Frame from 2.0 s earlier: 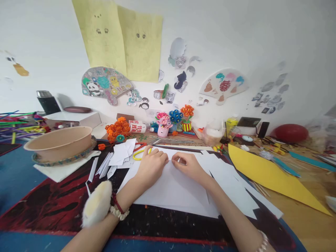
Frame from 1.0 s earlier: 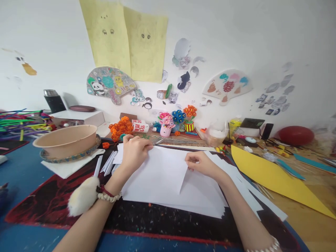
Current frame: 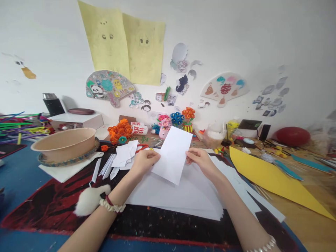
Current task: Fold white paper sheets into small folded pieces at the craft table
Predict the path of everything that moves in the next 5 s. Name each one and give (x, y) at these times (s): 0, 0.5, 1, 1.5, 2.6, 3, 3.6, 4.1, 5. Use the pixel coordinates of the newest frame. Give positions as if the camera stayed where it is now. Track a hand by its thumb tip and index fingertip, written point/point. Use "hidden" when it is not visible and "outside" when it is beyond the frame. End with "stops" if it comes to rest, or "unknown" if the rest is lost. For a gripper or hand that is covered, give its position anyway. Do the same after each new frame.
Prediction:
folded white paper sheet: (173, 155) (182, 169) (188, 159) (174, 181) (165, 186) (165, 186) (165, 186) (166, 185) (171, 182)
left hand: (163, 156)/(160, 158) (172, 162)/(169, 173) (170, 158)/(171, 160) (168, 162)/(166, 170) (171, 166)/(172, 168) (170, 167)/(172, 169) stops
right hand: (186, 153)/(184, 156) (190, 151)/(187, 151) (186, 155)/(181, 154) (195, 145)/(184, 152) (177, 167)/(178, 171) (177, 166)/(179, 171) (177, 166)/(179, 171) (179, 165)/(179, 171) (185, 162)/(183, 167)

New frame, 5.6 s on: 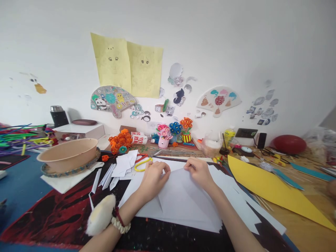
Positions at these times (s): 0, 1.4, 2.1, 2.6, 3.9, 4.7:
folded white paper sheet: (175, 186) (169, 196) (174, 188) (177, 185) (180, 169) (179, 190)
left hand: (167, 173)/(169, 175) (169, 176)/(170, 178) (167, 173)/(168, 175) (167, 173)/(168, 176) (158, 164)/(159, 165) unknown
right hand: (189, 167)/(187, 172) (180, 173)/(180, 179) (187, 168)/(185, 173) (191, 166)/(190, 170) (190, 159)/(189, 160) (177, 166)/(176, 156)

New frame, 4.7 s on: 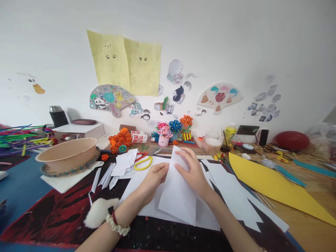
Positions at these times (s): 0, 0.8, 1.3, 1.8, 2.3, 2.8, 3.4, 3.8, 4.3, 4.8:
folded white paper sheet: (179, 188) (177, 203) (171, 186) (165, 193) (165, 196) (165, 196) (166, 196) (169, 192) (174, 188) (179, 181)
right hand: (177, 164)/(175, 154) (177, 167)/(178, 157) (186, 160)/(186, 153) (174, 172)/(173, 177) (174, 173)/(172, 179) (174, 173)/(173, 180) (176, 172)/(174, 178) (180, 169)/(178, 175) (186, 165)/(184, 170) (190, 161)/(188, 167)

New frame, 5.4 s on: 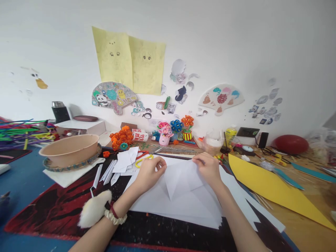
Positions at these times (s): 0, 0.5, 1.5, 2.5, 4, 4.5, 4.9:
folded white paper sheet: (183, 176) (183, 168) (172, 181) (171, 184) (174, 182) (176, 178) (179, 177)
left hand: (164, 167)/(165, 170) (159, 160)/(159, 162) (161, 164)/(161, 166) (168, 171)/(168, 174) (167, 171)/(170, 174) (164, 167)/(166, 169) (159, 162)/(160, 165)
right hand: (196, 159)/(193, 163) (199, 156)/(196, 158) (185, 159)/(183, 160) (176, 171)/(173, 174) (181, 169)/(179, 174) (187, 164)/(185, 168) (190, 162)/(189, 165)

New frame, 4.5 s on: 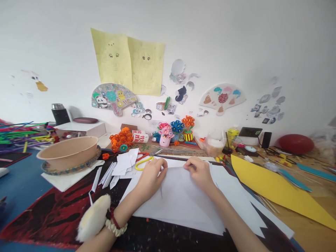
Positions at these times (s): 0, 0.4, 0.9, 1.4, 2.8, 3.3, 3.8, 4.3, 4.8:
folded white paper sheet: (177, 181) (180, 179) (172, 191) (172, 192) (178, 184) (183, 173) (184, 171) (170, 169) (172, 167)
left hand: (164, 169)/(166, 171) (159, 164)/(161, 167) (168, 171)/(170, 172) (167, 175)/(169, 177) (164, 172)/(165, 175) (158, 169)/(161, 171) (172, 174)/(173, 180) (154, 159)/(155, 163) (157, 163)/(154, 166)
right hand: (189, 166)/(187, 170) (191, 163)/(190, 167) (179, 172)/(178, 177) (177, 173)/(176, 178) (188, 167)/(186, 172) (193, 160)/(193, 162) (190, 158)/(189, 159) (182, 169)/(182, 172) (185, 164)/(183, 167)

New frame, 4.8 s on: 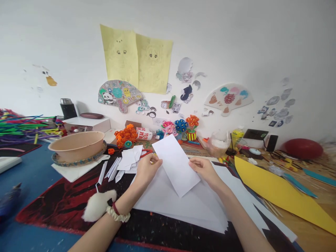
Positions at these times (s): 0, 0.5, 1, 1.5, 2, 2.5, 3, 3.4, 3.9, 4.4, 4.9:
folded white paper sheet: (176, 165) (176, 174) (166, 200) (168, 199) (167, 199) (167, 199) (169, 199) (176, 191) (170, 198) (167, 201) (178, 189)
left hand: (161, 160)/(159, 162) (170, 168)/(173, 167) (172, 175)/(174, 177) (173, 174)/(175, 176) (174, 173)/(175, 176) (172, 174)/(174, 177) (173, 174)/(175, 176) (171, 172)/(173, 175) (171, 173)/(174, 176) (174, 174)/(175, 177) (169, 170)/(172, 173)
right hand: (189, 162)/(187, 165) (187, 169)/(181, 173) (178, 173)/(177, 180) (180, 173)/(179, 179) (180, 173)/(178, 179) (180, 173)/(179, 179) (183, 171)/(181, 179) (190, 166)/(187, 173) (186, 170)/(182, 177) (180, 172)/(178, 179) (192, 165)/(188, 171)

